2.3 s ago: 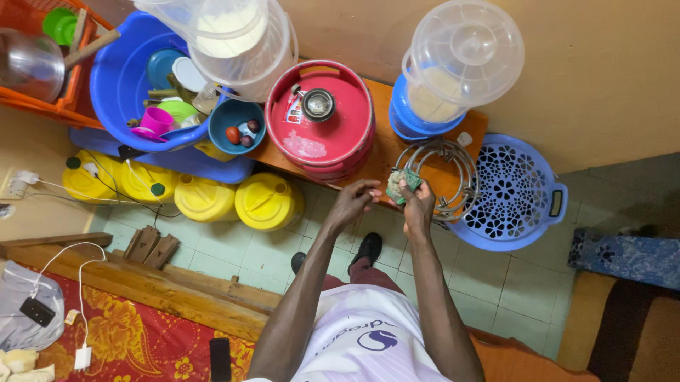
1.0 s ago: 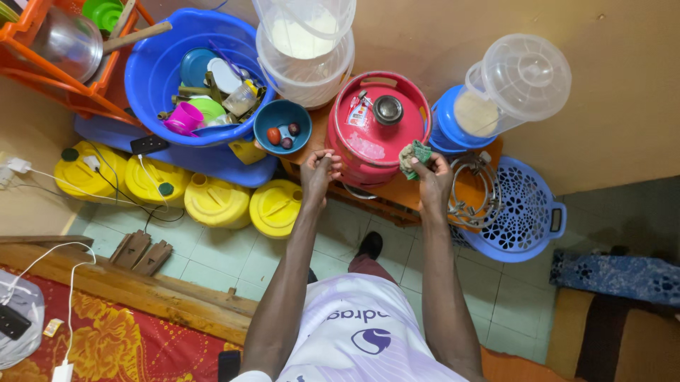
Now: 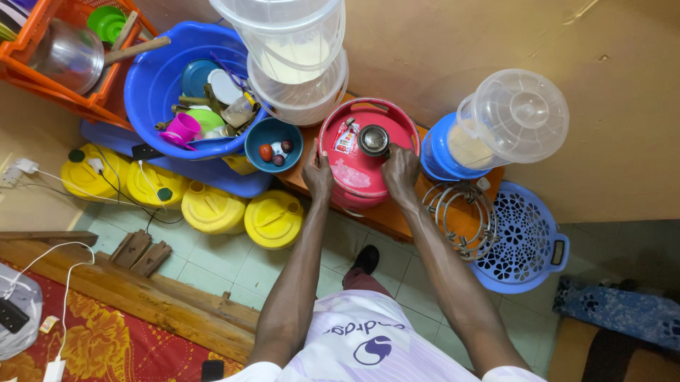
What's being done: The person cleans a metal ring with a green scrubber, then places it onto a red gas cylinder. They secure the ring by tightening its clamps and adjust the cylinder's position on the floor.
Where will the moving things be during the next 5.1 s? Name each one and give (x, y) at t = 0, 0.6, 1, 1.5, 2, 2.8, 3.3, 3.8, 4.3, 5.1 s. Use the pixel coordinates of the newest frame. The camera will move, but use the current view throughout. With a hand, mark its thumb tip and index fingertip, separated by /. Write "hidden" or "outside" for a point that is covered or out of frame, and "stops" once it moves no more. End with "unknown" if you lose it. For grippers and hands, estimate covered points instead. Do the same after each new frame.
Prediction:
green scrubber: (389, 155) (378, 166) (391, 118) (356, 119) (341, 122) (326, 148) (338, 130) (370, 116) (381, 113) (399, 167)
left hand: (324, 150)/(315, 138) (331, 157)/(317, 138) (328, 160)/(315, 142) (324, 164)/(311, 147) (325, 162)/(312, 146) (325, 162)/(313, 144) (326, 165)/(312, 147) (324, 162)/(310, 143) (328, 159)/(314, 141) (329, 157)/(313, 140)
right hand: (394, 159)/(391, 152) (378, 169)/(380, 159) (394, 119)/(394, 112) (369, 121)/(367, 112) (340, 118)/(353, 125) (335, 158)/(327, 142) (340, 119)/(350, 120) (363, 117)/(379, 117) (371, 111)/(393, 124) (398, 157)/(403, 170)

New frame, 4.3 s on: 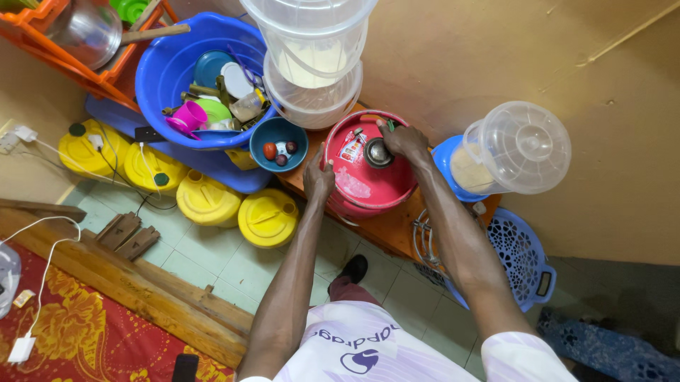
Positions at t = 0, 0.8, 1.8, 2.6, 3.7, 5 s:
green scrubber: (389, 125) (399, 179) (351, 181) (335, 175) hidden (417, 212)
red gas cylinder: (371, 163) (369, 164) (365, 159) (367, 163) (358, 169) (368, 171)
left hand: (332, 162)/(320, 143) (332, 160)/(320, 141) (332, 167)/(315, 146) (327, 167)/(318, 151) (270, 180)/(281, 174) (396, 204)/(402, 196)
right hand: (379, 121)/(399, 137) (399, 170)/(402, 183) (349, 183)/(353, 183) (331, 188)/(335, 176) (307, 186)/(310, 181) (410, 217)/(424, 209)

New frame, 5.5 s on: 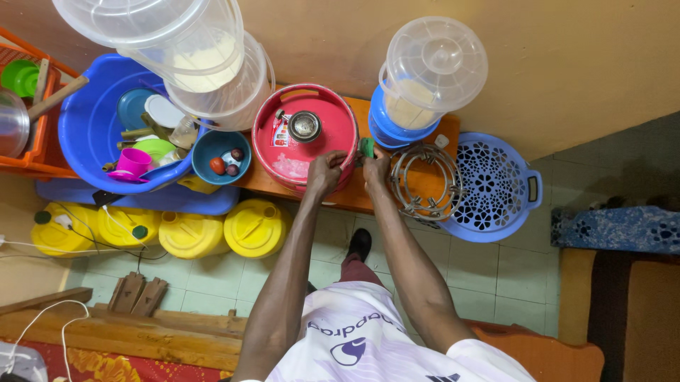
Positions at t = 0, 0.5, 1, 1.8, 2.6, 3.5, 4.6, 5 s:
green scrubber: (367, 149) (348, 182) (362, 159) (356, 165) (332, 130) (310, 150) (301, 152) (300, 148)
left hand: (340, 168)/(348, 153) (342, 160)/(346, 154) (344, 160)/(345, 153) (354, 141)/(350, 139) (319, 138)/(321, 137) (300, 158)/(293, 143) (277, 149)/(284, 144) (278, 146)/(285, 140)
right hand: (359, 155)/(358, 145) (338, 184)/(341, 179) (358, 166)/(358, 157) (362, 149)/(349, 156) (337, 137)/(330, 129) (308, 151)/(310, 148) (325, 139)/(324, 140) (321, 136)/(327, 136)

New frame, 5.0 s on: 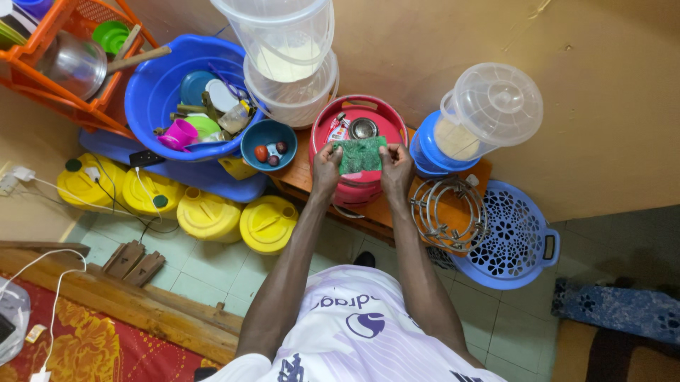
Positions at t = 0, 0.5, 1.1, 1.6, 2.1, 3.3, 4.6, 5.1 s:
green scrubber: (360, 155) (349, 156) (372, 151) (368, 167) (369, 166) (299, 177) (350, 140) (328, 81)
left hand: (340, 149)/(347, 145) (343, 149)/(350, 148) (345, 148)/(346, 140) (360, 165)/(354, 159) (359, 170)/(358, 158) (298, 170)/(300, 168) (313, 141)/(310, 142) (329, 152)/(308, 140)
right hand: (383, 148)/(388, 150) (357, 155)/(364, 153) (380, 151)/(382, 143) (379, 162)/(382, 155) (383, 164)/(375, 161) (298, 196)/(307, 166) (343, 138)/(353, 128) (332, 84)/(331, 81)

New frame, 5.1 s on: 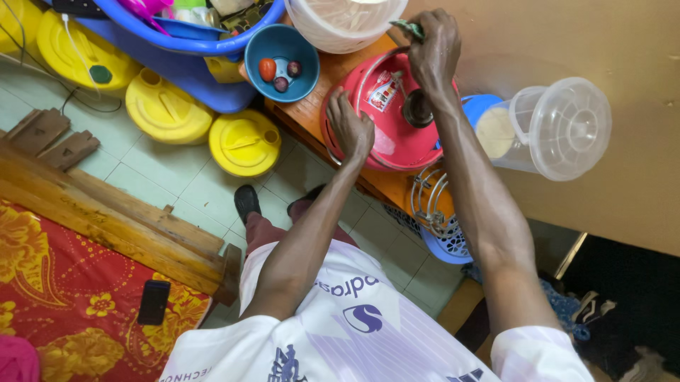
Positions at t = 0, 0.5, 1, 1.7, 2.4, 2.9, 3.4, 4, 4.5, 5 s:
green scrubber: (408, 30) (375, 60) hidden hidden (453, 71) (445, 123) (416, 153) (422, 201) (369, 178) (315, 154)
red gas cylinder: (395, 109) (394, 115) (400, 110) (400, 112) (412, 113) (413, 118) (421, 119) (419, 131) (422, 133) (407, 129)
left hand: (366, 115)/(346, 91) (365, 111)/(329, 85) (370, 109)/(321, 88) (368, 113)/(330, 89) (371, 115)/(345, 89) (369, 117)/(347, 92) (349, 103)/(349, 102) (380, 141)/(362, 118) (385, 152)/(370, 124) (306, 125)/(316, 134)
right hand: (410, 36)/(412, 30) (382, 56)/(381, 57) (344, 97)/(352, 100) (408, 53)/(416, 51) (450, 78)/(447, 78) (443, 133)/(444, 121) (415, 155)/(419, 151) (431, 194)/(435, 200) (367, 171)/(375, 174) (322, 153)/(326, 145)

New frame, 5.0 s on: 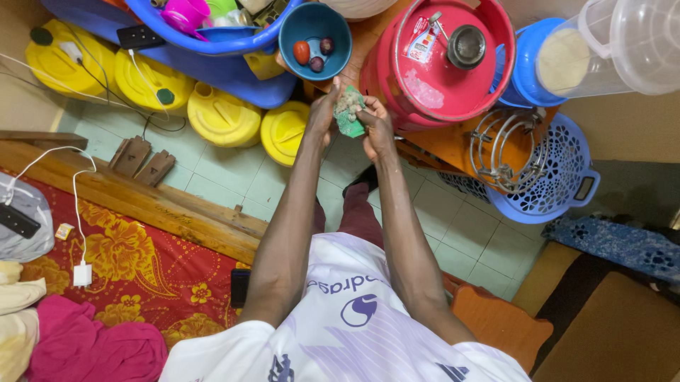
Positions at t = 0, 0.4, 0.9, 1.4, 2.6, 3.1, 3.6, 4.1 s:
green scrubber: (350, 111) (349, 115) (350, 113) (355, 95) (367, 52) (380, 44) (384, 38) (379, 66)
red gas cylinder: (441, 62) (447, 57) (441, 57) (441, 57) (436, 71) (432, 75) (434, 67) (432, 92)
left hand: (336, 83)/(349, 92) (353, 107)/(348, 102) (354, 111)/(350, 103) (352, 88)/(353, 79) (381, 47)/(376, 48) (403, 37)/(390, 46) (405, 31)/(393, 47) (399, 60)/(386, 73)
right hand: (356, 108)/(360, 100) (406, 95)/(413, 87) (388, 84)/(408, 94) (391, 90)/(407, 89) (494, 82)/(494, 85) (510, 56)/(487, 74) (520, 42)/(498, 67) (513, 73)/(494, 96)

